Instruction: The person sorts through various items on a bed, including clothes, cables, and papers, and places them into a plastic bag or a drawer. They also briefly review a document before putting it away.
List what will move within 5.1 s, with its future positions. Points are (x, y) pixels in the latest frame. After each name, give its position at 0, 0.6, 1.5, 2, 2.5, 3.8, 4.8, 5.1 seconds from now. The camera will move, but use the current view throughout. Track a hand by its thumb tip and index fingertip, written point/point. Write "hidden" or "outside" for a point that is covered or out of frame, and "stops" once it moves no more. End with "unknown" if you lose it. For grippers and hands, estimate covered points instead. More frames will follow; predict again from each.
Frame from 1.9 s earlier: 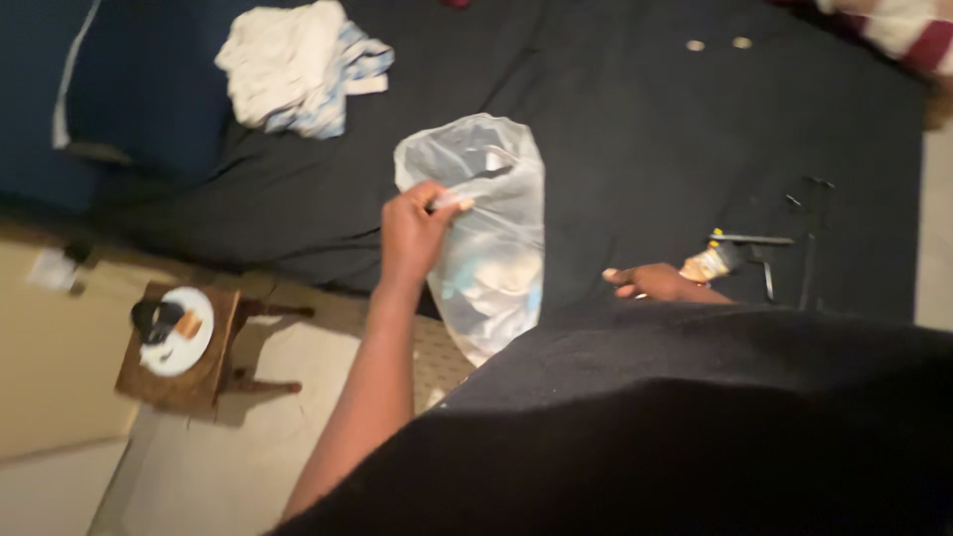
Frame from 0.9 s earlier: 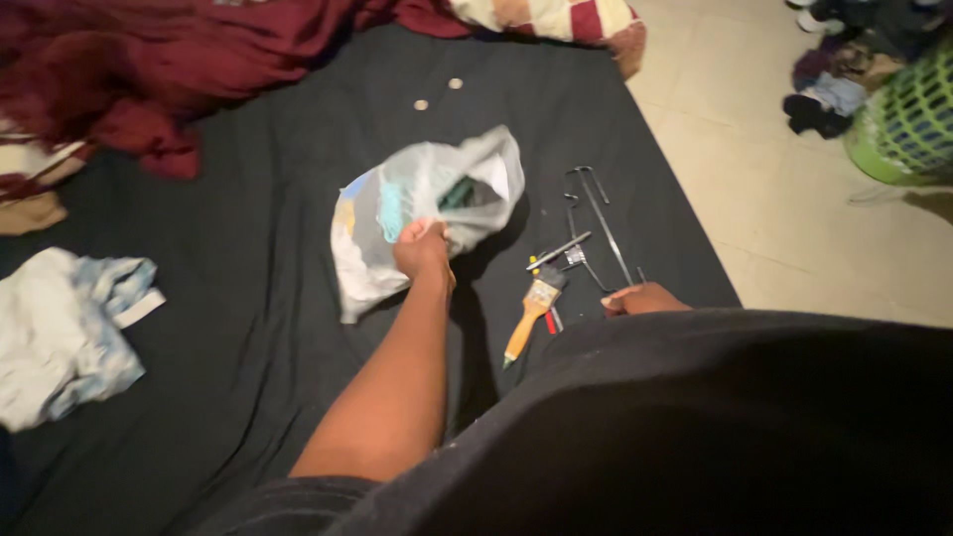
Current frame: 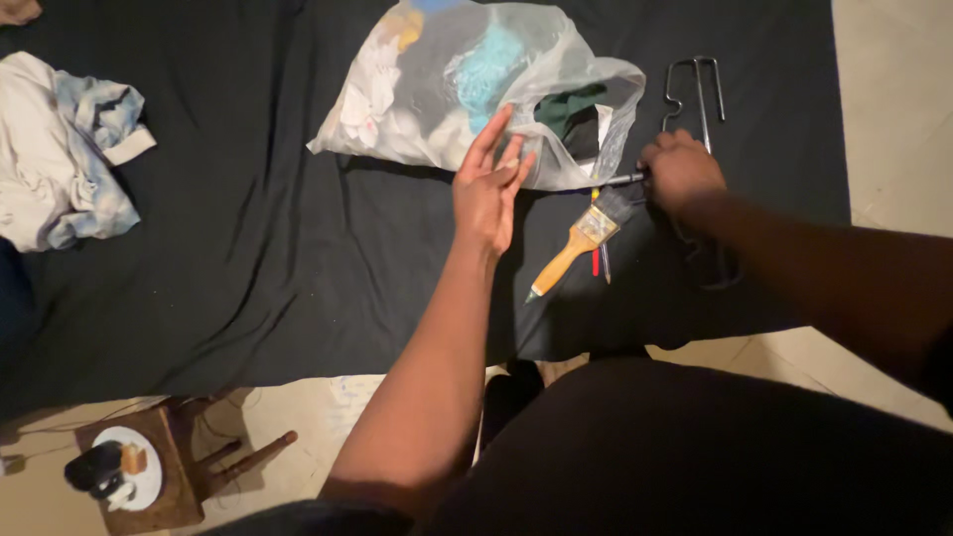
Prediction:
wooden-handled paintbrush: (579, 243) (553, 183) (519, 205) (530, 204) (447, 210) outside outside outside
black clothes hanger: (692, 134) (692, 134) (692, 134) (627, 110) (584, 102) outside outside outside
bunch of pens and pencils: (600, 250) (600, 250) (621, 174) (643, 163) (663, 159) outside outside outside
left hand: (508, 173)/(499, 122) (536, 231)/(518, 209) (538, 252)/(539, 227) (543, 248)/(550, 226) (479, 252)/(485, 221) outside outside outside
right hand: (655, 182)/(643, 165) (623, 194)/(616, 200) (630, 204)/(643, 219) (651, 204)/(684, 186) (666, 189)/(690, 193) outside outside outside

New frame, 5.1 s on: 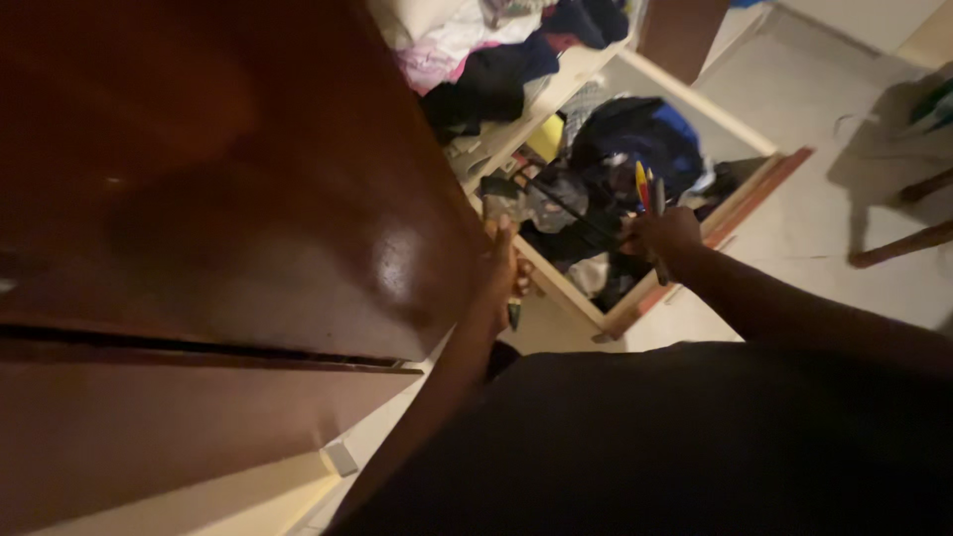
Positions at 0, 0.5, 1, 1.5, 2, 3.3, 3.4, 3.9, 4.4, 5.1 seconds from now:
wooden-handled paintbrush: (503, 231) (487, 203) (481, 202) (468, 196) (522, 163) (531, 153) stops
black clothes hanger: (573, 208) (535, 176) (530, 172) (524, 175) hidden hidden hidden hidden hidden hidden
bunch of pens and pencils: (652, 205) (558, 180) (562, 177) (538, 178) (612, 222) (577, 219) (547, 202) (560, 161) (543, 167) (536, 166)
left hand: (506, 221)/(525, 259) (485, 208)/(510, 236) (491, 213)/(510, 229) (487, 215)/(499, 229) (523, 193)/(528, 175) (591, 222)/(599, 229) (560, 201)/(563, 212) (548, 183)/(544, 169) (532, 188)/(524, 179) (548, 192)/(551, 186)
right hand: (630, 223)/(626, 230) (542, 207)/(545, 210) (561, 198)/(559, 203) (529, 185)/(523, 191) (620, 228)/(605, 239) (600, 235)/(587, 237) (592, 262)/(586, 247) (615, 251)/(601, 257) (623, 254)/(609, 259) (666, 243)/(685, 231)

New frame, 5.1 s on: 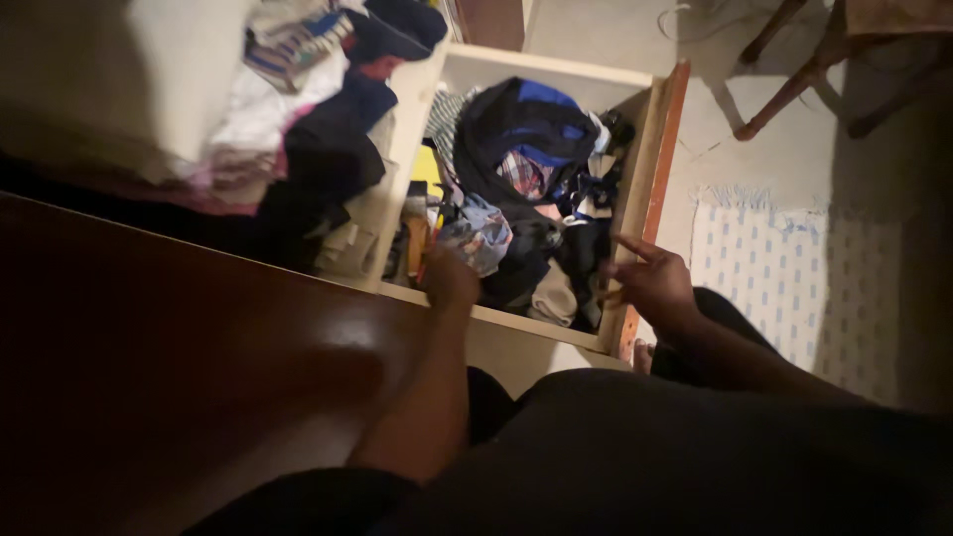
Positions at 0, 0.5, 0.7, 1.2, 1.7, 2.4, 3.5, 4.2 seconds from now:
wooden drawer full of clothes: (529, 201) (529, 201) (529, 201) (529, 201) (507, 174) (502, 176) (448, 160) (453, 134)
left hand: (458, 256)/(458, 246) (504, 227)/(519, 259) (491, 224)/(542, 247) (517, 265)/(564, 292) (530, 298)/(572, 297) (542, 316)/(532, 285) (439, 307)/(441, 252) (390, 241)/(388, 202)
right hand: (608, 269)/(616, 242) (659, 279)/(676, 249) (717, 213)/(698, 220) (696, 83)/(684, 153) (607, 60)/(603, 137) (606, 95)/(586, 130) (506, 26)/(475, 96) (509, 69)/(492, 87)

